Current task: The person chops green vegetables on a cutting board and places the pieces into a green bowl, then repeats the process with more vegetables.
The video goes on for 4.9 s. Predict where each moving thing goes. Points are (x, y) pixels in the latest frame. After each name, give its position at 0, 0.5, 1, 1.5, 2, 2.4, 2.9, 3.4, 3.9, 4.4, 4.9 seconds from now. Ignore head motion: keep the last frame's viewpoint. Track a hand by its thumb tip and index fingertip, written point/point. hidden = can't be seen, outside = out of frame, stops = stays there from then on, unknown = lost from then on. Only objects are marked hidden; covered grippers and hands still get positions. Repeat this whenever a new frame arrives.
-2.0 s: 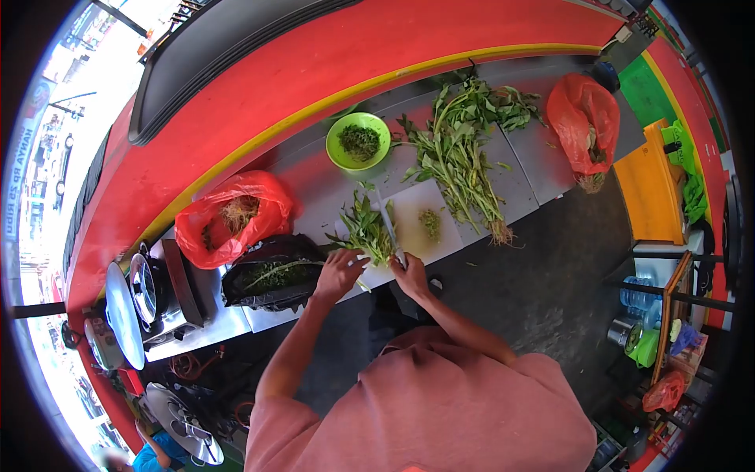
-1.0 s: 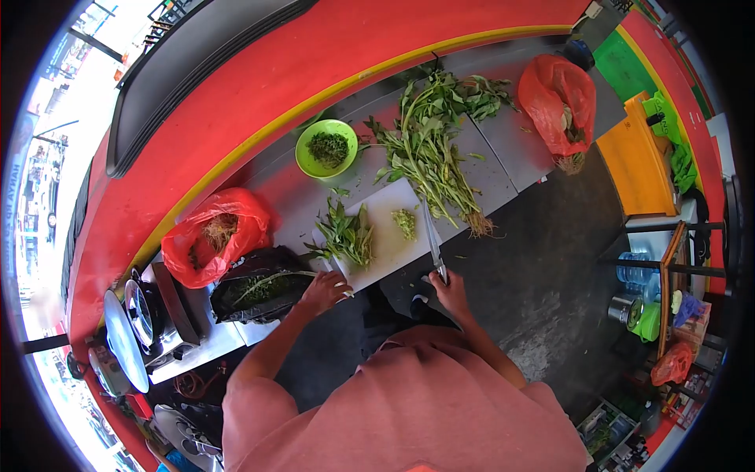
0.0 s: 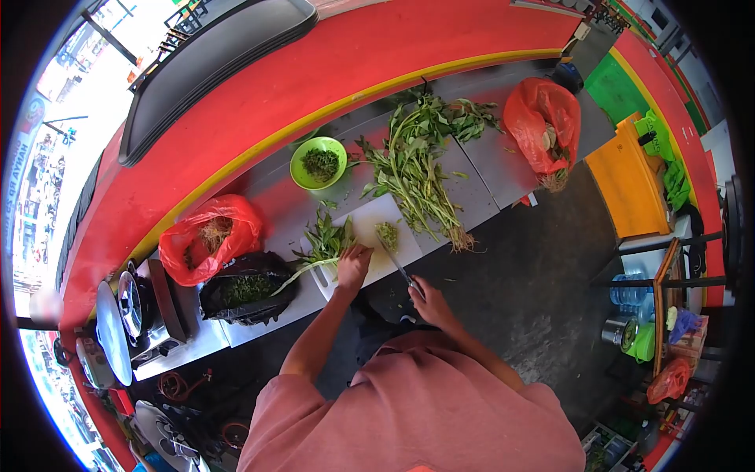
kitchen knife: (398, 264) (393, 268) (392, 267) (386, 260) (383, 251) (378, 250) (375, 248) stops
right hand: (409, 286)/(412, 279) (409, 293)/(410, 283) (407, 291)/(407, 280) (399, 279)/(398, 268) (394, 272)/(393, 260) (393, 271)/(392, 259) (388, 268)/(387, 255) stops

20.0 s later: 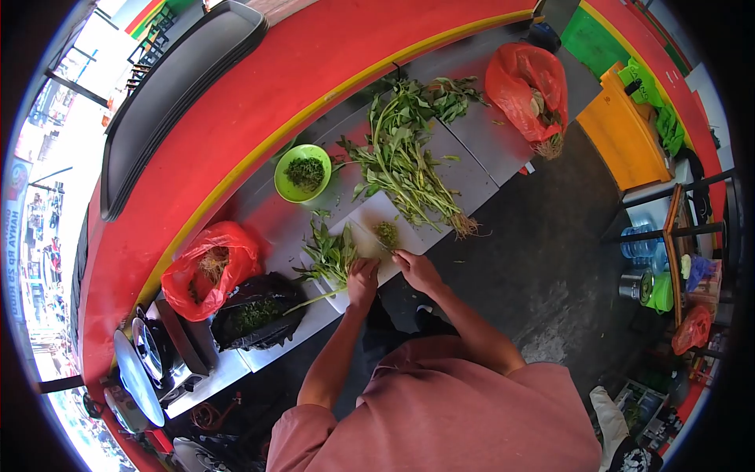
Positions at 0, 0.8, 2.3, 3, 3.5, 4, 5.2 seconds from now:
kitchen knife: (382, 243) (374, 251) (372, 254) (373, 255) (388, 247) (384, 257) (371, 251)
right hand: (395, 253)/(395, 247) (387, 265)/(386, 256) (390, 269)/(391, 262) (388, 269)/(389, 261) (400, 260)/(401, 251) (400, 270)/(397, 261) (385, 265)/(382, 253)

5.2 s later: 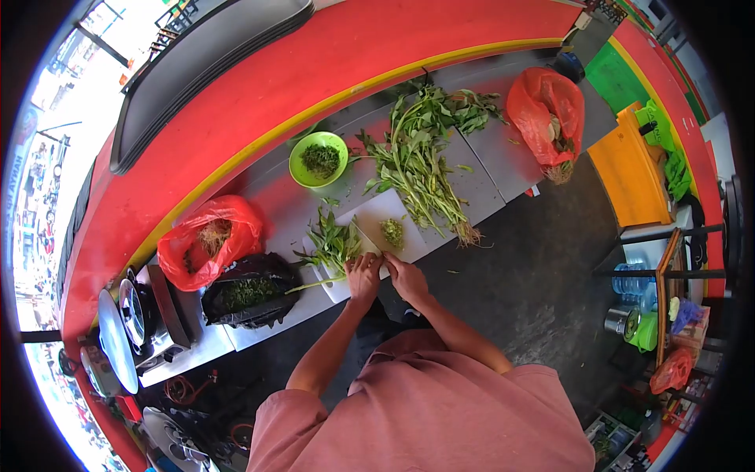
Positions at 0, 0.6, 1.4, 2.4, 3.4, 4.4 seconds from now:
right hand: (387, 261)/(385, 249) (392, 270)/(391, 258) (392, 271)/(391, 259) (389, 274)/(389, 260) (399, 268)/(398, 259) (393, 266)/(393, 256)

